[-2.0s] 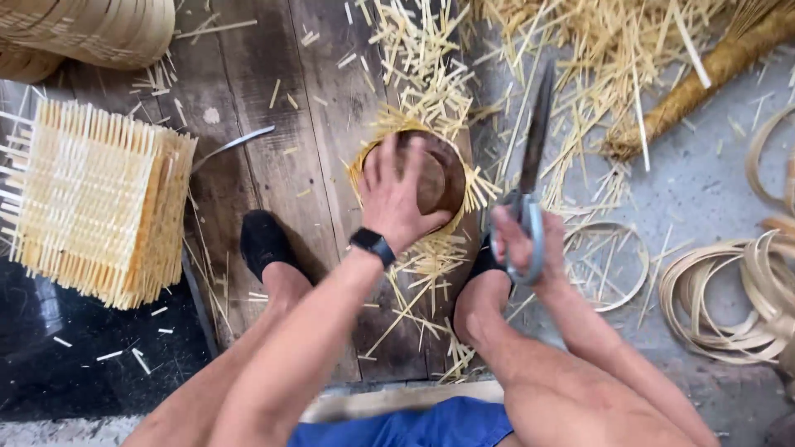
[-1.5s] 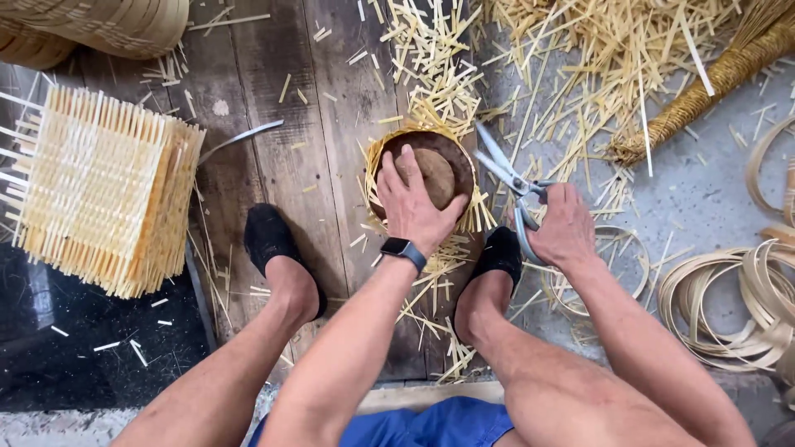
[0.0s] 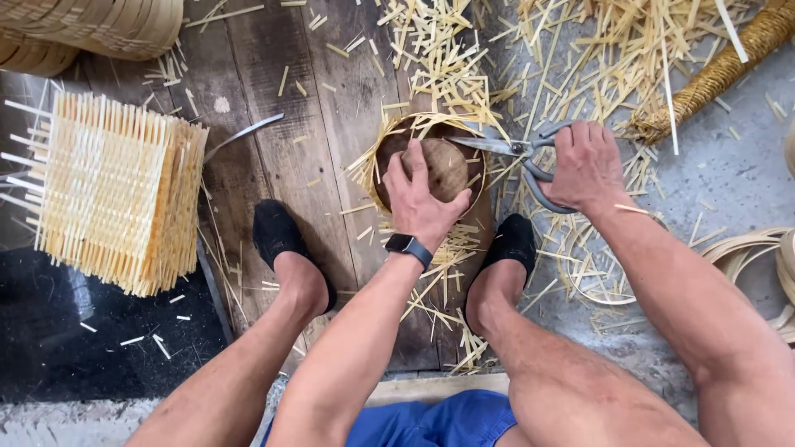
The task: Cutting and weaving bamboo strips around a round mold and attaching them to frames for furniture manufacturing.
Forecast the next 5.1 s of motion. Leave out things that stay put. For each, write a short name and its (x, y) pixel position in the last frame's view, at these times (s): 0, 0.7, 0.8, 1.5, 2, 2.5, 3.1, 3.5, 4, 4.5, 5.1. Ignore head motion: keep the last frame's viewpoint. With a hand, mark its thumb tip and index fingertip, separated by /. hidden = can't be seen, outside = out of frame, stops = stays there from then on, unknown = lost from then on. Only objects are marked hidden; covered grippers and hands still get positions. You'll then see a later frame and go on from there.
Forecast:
large metal scissors: (519, 149) (509, 137) (518, 139) (508, 135) (504, 134) (508, 139) (524, 155) (527, 153) (585, 108) (598, 109) (598, 109)
round wooden mold with knob: (431, 168) (434, 169) (431, 166) (439, 172) (435, 170) (438, 174) (436, 175) (441, 180) (445, 181) stops
round woven bamboo tray: (429, 168) (432, 167) (430, 164) (440, 169) (436, 169) (438, 174) (437, 175) (441, 180) (445, 181) stops
left hand: (466, 194)/(413, 137) (454, 208)/(436, 138) (448, 210)/(439, 137) (465, 206)/(452, 140) (453, 210)/(465, 148) (453, 208)/(464, 145) (444, 214)/(464, 156) (446, 220)/(472, 168) (458, 218)/(467, 160) (454, 124)/(444, 120) (409, 122)/(407, 127)
right hand: (525, 168)/(561, 142) (544, 154)/(559, 137) (552, 153)/(568, 144) (525, 152)/(561, 135) (555, 153)/(559, 131) (539, 160)/(561, 134) (545, 176)/(565, 150) (545, 176)/(566, 165) (570, 147)/(596, 149) (496, 168)/(498, 166) (499, 183)/(507, 182)

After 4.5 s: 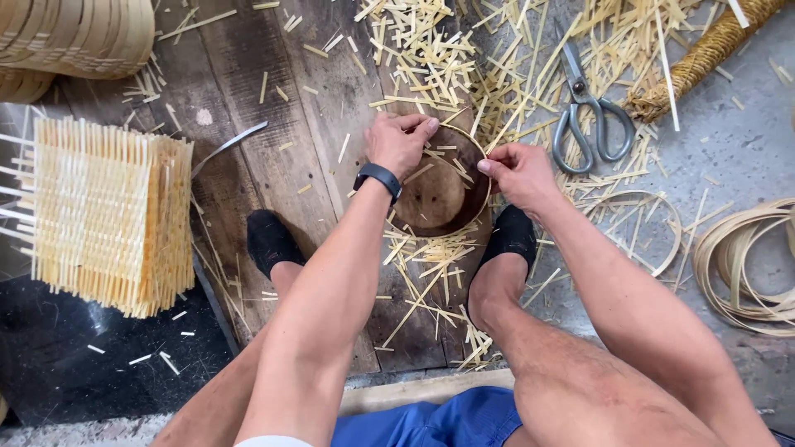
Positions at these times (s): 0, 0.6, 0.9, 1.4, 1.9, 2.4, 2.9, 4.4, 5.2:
round wooden mold with knob: (435, 184) (436, 184) (434, 181) (436, 166) (448, 177) (453, 192) (528, 181) (402, 165) (402, 165)
round woven bamboo tray: (435, 180) (436, 181) (435, 180) (438, 165) (429, 151) (415, 182) (396, 223) hidden hidden
square woven bamboo mat: (93, 205) (93, 205) (93, 205) (93, 205) (93, 205) (93, 205) (93, 205) (56, 204) (52, 208)
left hand: (434, 123)/(424, 120) (388, 124)/(388, 129) (388, 168)/(382, 165) (417, 210)/(419, 204) (401, 216)/(402, 189) (386, 162)/(394, 148) (351, 221)/(353, 220) (127, 224)/(106, 212) (156, 235)/(156, 241)
right hand: (481, 164)/(484, 162) (485, 180)/(494, 178) (486, 188)/(489, 191) (476, 197)/(473, 198) (475, 190)/(490, 157) (446, 226)/(475, 171) (544, 210)/(546, 158) (475, 187)/(469, 188) (474, 191)/(466, 192)

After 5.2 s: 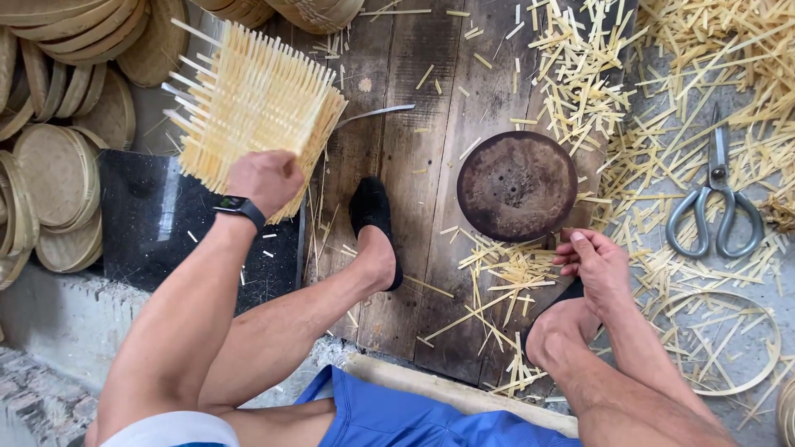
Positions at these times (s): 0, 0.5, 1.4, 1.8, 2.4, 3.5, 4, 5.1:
square woven bamboo mat: (255, 109) (267, 109) (528, 185) (523, 184) (526, 179) (517, 184) stops
thin bamboo hoop: (714, 343) (714, 343) (714, 343) (714, 343) (714, 343) outside (683, 369) (515, 187)
left hand: (294, 165)/(290, 170) (307, 179)/(265, 143) (457, 250)/(496, 223) (461, 184)/(456, 174) (505, 233)/(487, 238) (604, 279)/(606, 266) (610, 143)/(597, 214) (467, 110)/(456, 140)
right hand: (575, 236)/(564, 235) (579, 237)/(569, 236) (569, 205)/(578, 188) (567, 202)/(579, 189) (570, 197)/(579, 188) (780, 300)/outside (622, 252)/(632, 241) (633, 130)/(635, 177)

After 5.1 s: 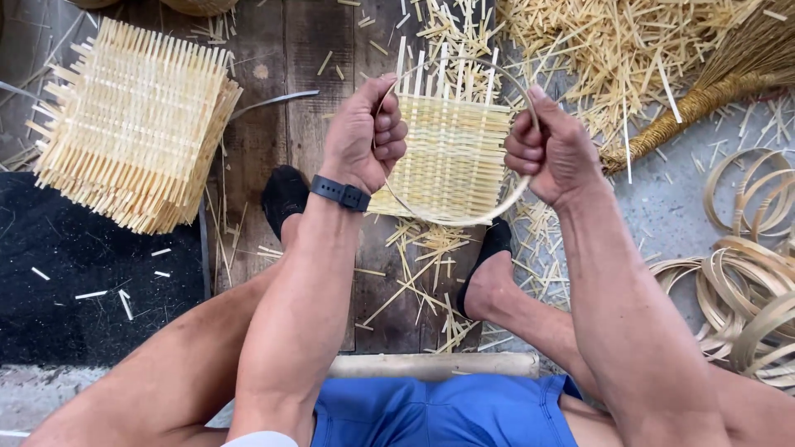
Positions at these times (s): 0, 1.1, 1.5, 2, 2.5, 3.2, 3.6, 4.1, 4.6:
thin bamboo hoop: (453, 142) (417, 158) (419, 159) (422, 159) (428, 163) (437, 156) (432, 170) (436, 145) (447, 162)
left hand: (387, 75)/(380, 106) (367, 153)/(359, 150) (365, 152)/(360, 148) (370, 154)/(366, 147) (373, 153)/(368, 147) (438, 101)/(439, 98) (430, 111)/(426, 118) (445, 133)/(438, 98) (426, 198)/(449, 180)
right hand: (532, 89)/(536, 131) (466, 160)/(474, 153) (468, 161)/(476, 153) (471, 161)/(477, 153) (481, 152)/(490, 155) (438, 190)/(446, 214) (451, 113)/(446, 114) (617, 100)/(619, 105) (559, 194)/(573, 182)

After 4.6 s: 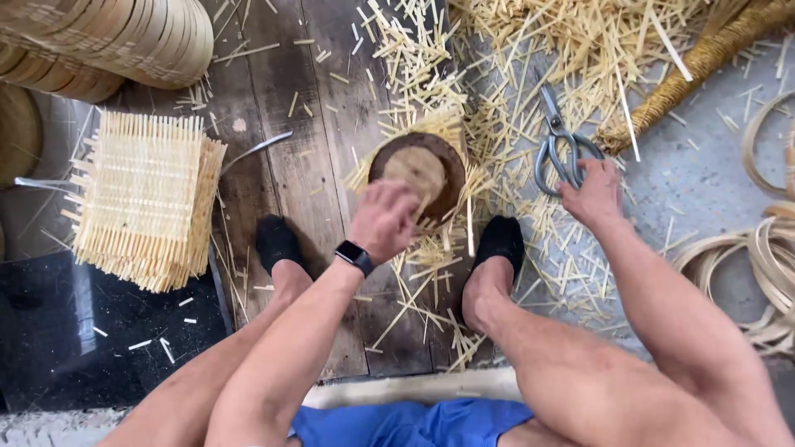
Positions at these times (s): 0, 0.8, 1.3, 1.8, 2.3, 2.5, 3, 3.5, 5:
large metal scissors: (556, 128) (526, 215) (509, 179) (508, 168) (500, 165) (487, 158) (501, 165) stops
left hand: (404, 219)/(420, 199) (444, 191)/(401, 135) (449, 197)/(408, 145) (445, 213)/(425, 151) (455, 193)/(406, 146) (454, 200)/(420, 143) (441, 221)/(446, 157) (439, 224)/(444, 160) (451, 210)/(422, 145)
right hand: (559, 185)/(574, 169) (517, 239)/(547, 224) (532, 195)/(546, 196) (536, 182)/(552, 180) (528, 178)/(543, 171) (503, 180)/(527, 159) (524, 176)/(542, 172) (533, 178)/(540, 174) (530, 172)/(550, 177)

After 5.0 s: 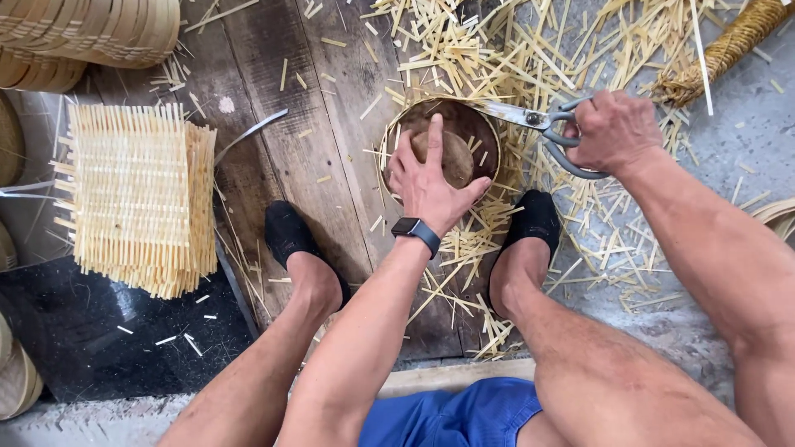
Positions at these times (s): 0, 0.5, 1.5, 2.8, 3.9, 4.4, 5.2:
large metal scissors: (537, 120) (533, 123) (515, 126) (597, 84) stops
round wooden mold with knob: (443, 153) (437, 158) (444, 171) (456, 179) (460, 159) (457, 176) (454, 183)
square woven bamboo mat: (441, 151) (436, 158) (444, 171) (458, 178) (462, 160) (440, 160) (438, 171)
thin bamboo hoop: (441, 153) (436, 158) (444, 171) (458, 178) (462, 160) (446, 169) (443, 178)
left hand: (478, 186)/(441, 116) (468, 194)/(441, 119) (445, 215)/(474, 153) (402, 111)/(398, 113) (437, 204)/(440, 200) (415, 166)/(421, 156) (414, 149)/(419, 153)
right hand: (571, 128)/(596, 132) (561, 132)/(592, 126) (540, 145)/(571, 118) (507, 168)/(515, 169) (498, 188)/(493, 193) (441, 209)/(487, 148) (445, 207)/(489, 159)

